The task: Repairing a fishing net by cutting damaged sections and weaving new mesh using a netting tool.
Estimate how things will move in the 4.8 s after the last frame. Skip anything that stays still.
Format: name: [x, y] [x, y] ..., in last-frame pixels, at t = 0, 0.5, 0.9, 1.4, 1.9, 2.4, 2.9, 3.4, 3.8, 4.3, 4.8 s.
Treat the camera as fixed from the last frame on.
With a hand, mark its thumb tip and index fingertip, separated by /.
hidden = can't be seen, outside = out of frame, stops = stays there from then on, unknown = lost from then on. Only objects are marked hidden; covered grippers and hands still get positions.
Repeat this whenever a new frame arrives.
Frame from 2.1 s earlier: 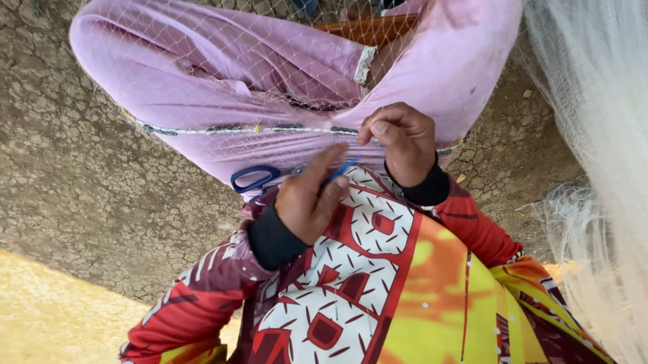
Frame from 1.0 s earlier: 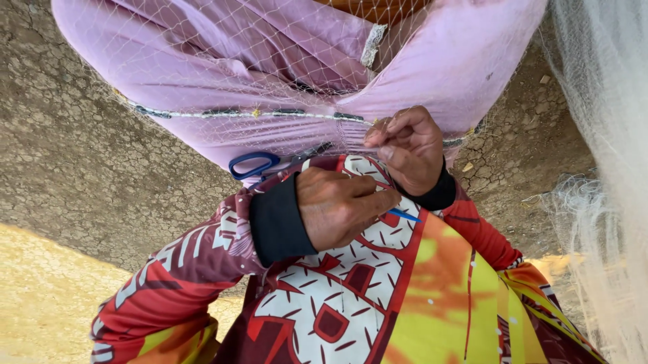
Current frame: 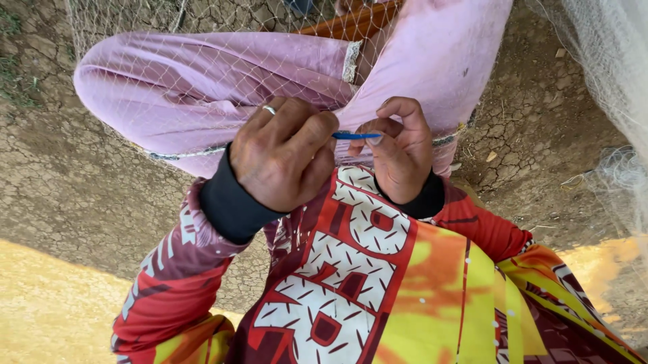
blue netting needle: [346, 135] [393, 169] [254, 182] [325, 220] [327, 143] [363, 135] [340, 111] [467, 238] [537, 316] [323, 267] [230, 191]
fishing net with weighted rope edge: [275, 89] [278, 108] [278, 107] [278, 100] [276, 94] [276, 80] [306, 78] [283, 105] [279, 97] [274, 99] [356, 82]
left hand: [327, 138]/[331, 121] [395, 172]/[403, 168] [265, 201]/[260, 172] [317, 216]/[330, 206] [295, 138]/[290, 144] [342, 137]/[355, 110] [302, 100]/[296, 105] [446, 202]/[454, 202] [498, 312]/[521, 295] [336, 216]/[343, 221] [300, 203]/[305, 176]
right hand: [374, 137]/[382, 113] [352, 133]/[370, 113] [355, 130]/[365, 104] [350, 132]/[361, 114] [329, 165]/[328, 159] [328, 168]/[326, 161] [323, 170]/[323, 163] [345, 155]/[346, 143] [380, 132]/[379, 119] [384, 122]/[381, 126] [377, 133]/[374, 123]

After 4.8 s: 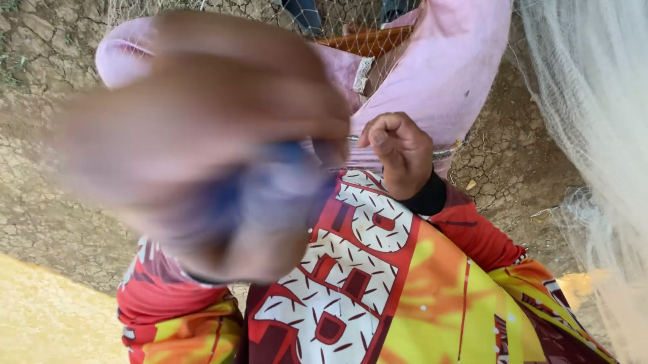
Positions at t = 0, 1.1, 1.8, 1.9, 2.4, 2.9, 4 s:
blue netting needle: [278, 167] [381, 148] [379, 143] [373, 150] [430, 261] [395, 221] [354, 218]
fishing net with weighted rope edge: [359, 91] [289, 94] [287, 98] [287, 99] [282, 102] [288, 111] [278, 88]
left hand: [345, 183]/[354, 156] [360, 148]/[373, 127] [364, 148]/[373, 121] [365, 155]/[373, 123] [420, 241]/[422, 237] [397, 218]/[398, 206] [362, 227]/[367, 218]
right hand: [377, 140]/[373, 130] [400, 133]/[395, 133] [392, 137]/[391, 137] [394, 136]/[391, 135] [380, 139]/[375, 142] [360, 152]/[359, 119] [380, 181]/[390, 184]

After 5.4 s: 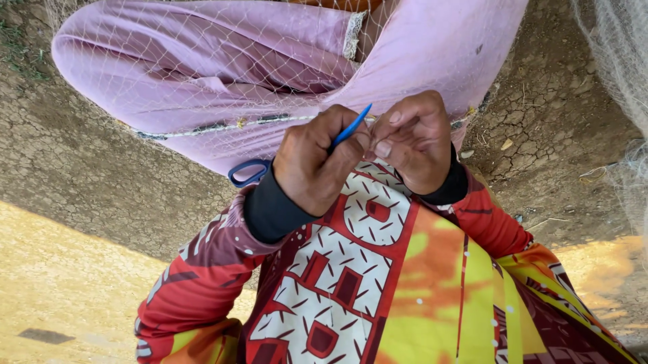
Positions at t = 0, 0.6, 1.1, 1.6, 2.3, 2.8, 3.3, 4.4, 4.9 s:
blue netting needle: [347, 131] [330, 158] [375, 205] [379, 213] [403, 213] [370, 137] [365, 133] [281, 162] [311, 200]
fishing net with weighted rope edge: [273, 79] [281, 81] [276, 70] [278, 74] [274, 61] [272, 69] [273, 72] [272, 74] [276, 69]
left hand: [364, 139]/[368, 143] [352, 156]/[356, 132] [359, 199]/[371, 186] [365, 205]/[375, 193] [397, 208]/[409, 187] [346, 130]/[342, 118] [343, 138]/[352, 113] [289, 175]/[289, 150] [313, 189]/[331, 181]
right hand: [380, 143]/[401, 118] [390, 142]/[401, 123] [383, 145]/[392, 135] [390, 139]/[393, 126] [382, 146]/[398, 121] [395, 124]/[402, 103] [390, 138]/[404, 96] [379, 118]/[393, 78] [383, 123]/[410, 108]

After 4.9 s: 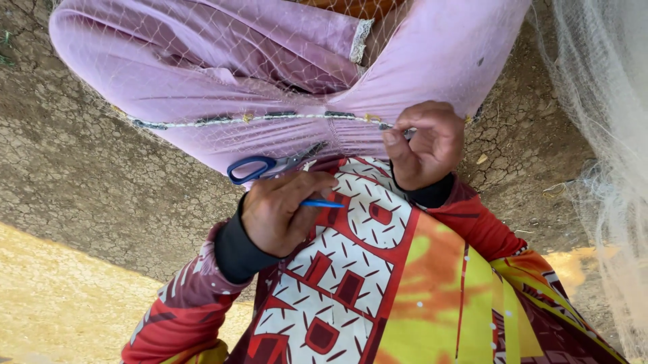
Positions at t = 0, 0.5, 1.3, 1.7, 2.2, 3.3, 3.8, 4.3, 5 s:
blue netting needle: [316, 203] [285, 152] [281, 124] [355, 149] [351, 132] [280, 177] [286, 196] [435, 130] [358, 124]
fishing net with weighted rope edge: [281, 77] [254, 65] [218, 50] [248, 57] [253, 54] [265, 67] [272, 62] [265, 51] [242, 53]
left hand: [318, 192]/[336, 184] [301, 147]/[311, 143] [305, 129]/[317, 126] [340, 160]/[350, 149] [348, 137]/[356, 118] [287, 183]/[294, 165] [285, 204]/[304, 185] [430, 150]/[423, 111] [340, 124]/[334, 114]
right hand: [383, 129]/[408, 115] [365, 83]/[370, 84] [373, 116]/[376, 115] [395, 134]/[379, 125] [413, 126]/[370, 133] [350, 124]/[349, 119] [352, 121]/[351, 122] [448, 156]/[424, 157] [391, 137]/[381, 140]

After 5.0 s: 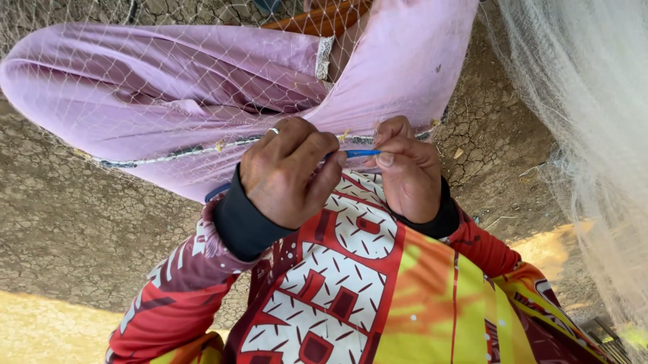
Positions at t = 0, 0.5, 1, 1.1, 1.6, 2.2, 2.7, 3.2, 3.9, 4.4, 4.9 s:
blue netting needle: [354, 154] [398, 152] [232, 254] [237, 194] [347, 198] [287, 104] hidden hidden [267, 114] [296, 98] [300, 124]
fishing net with weighted rope edge: [248, 101] [254, 106] [254, 107] [248, 105] [242, 108] [272, 129] [272, 129] [272, 129] [255, 113] [266, 112] [269, 106]
left hand: [337, 154]/[331, 146] [396, 173]/[397, 134] [268, 252]/[282, 235] [251, 209]/[261, 194] [333, 206]/[345, 191] [298, 118]/[303, 118] unknown
right hand: [383, 161]/[374, 164] [373, 163]/[364, 170] [357, 150]/[357, 145] [351, 150]/[351, 149] [345, 168]/[349, 169] [379, 148]/[381, 134] [321, 159]/[321, 144] [327, 166]/[326, 163] [330, 152]/[333, 151] [346, 163]/[347, 159] [362, 162]/[359, 160]

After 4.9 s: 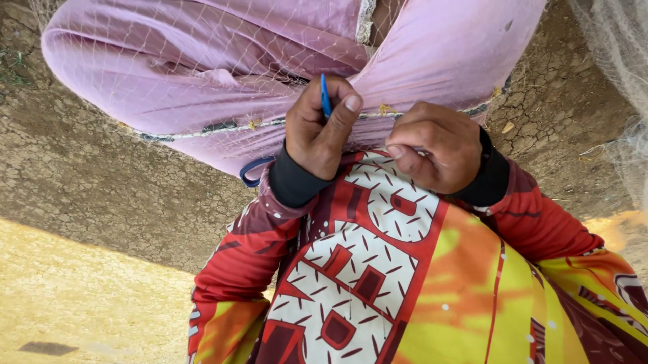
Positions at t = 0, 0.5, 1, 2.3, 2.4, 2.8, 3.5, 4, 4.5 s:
blue netting needle: [325, 101] [326, 79] [339, 104] [351, 65] [346, 72] [335, 99] [344, 121] [371, 117] [343, 76]
fishing net with weighted rope edge: [281, 81] [267, 86] [268, 88] [276, 83] [276, 84] [277, 79] [262, 84] [261, 75] [257, 79]
left hand: [355, 96]/[358, 89] [355, 87]/[359, 87] [361, 123]/[357, 128] [375, 82]/[377, 79] [370, 88]/[368, 91] [365, 103]/[365, 106] [377, 127]/[376, 128] [365, 118]/[369, 117] [374, 80]/[373, 30]
right hand: [393, 146]/[390, 143] [384, 151]/[386, 145] [391, 130]/[383, 125] [380, 128]/[383, 124] [384, 124]/[391, 120] [397, 106]/[388, 99] [392, 106]/[382, 106] [386, 114]/[382, 117] [387, 121]/[389, 117]

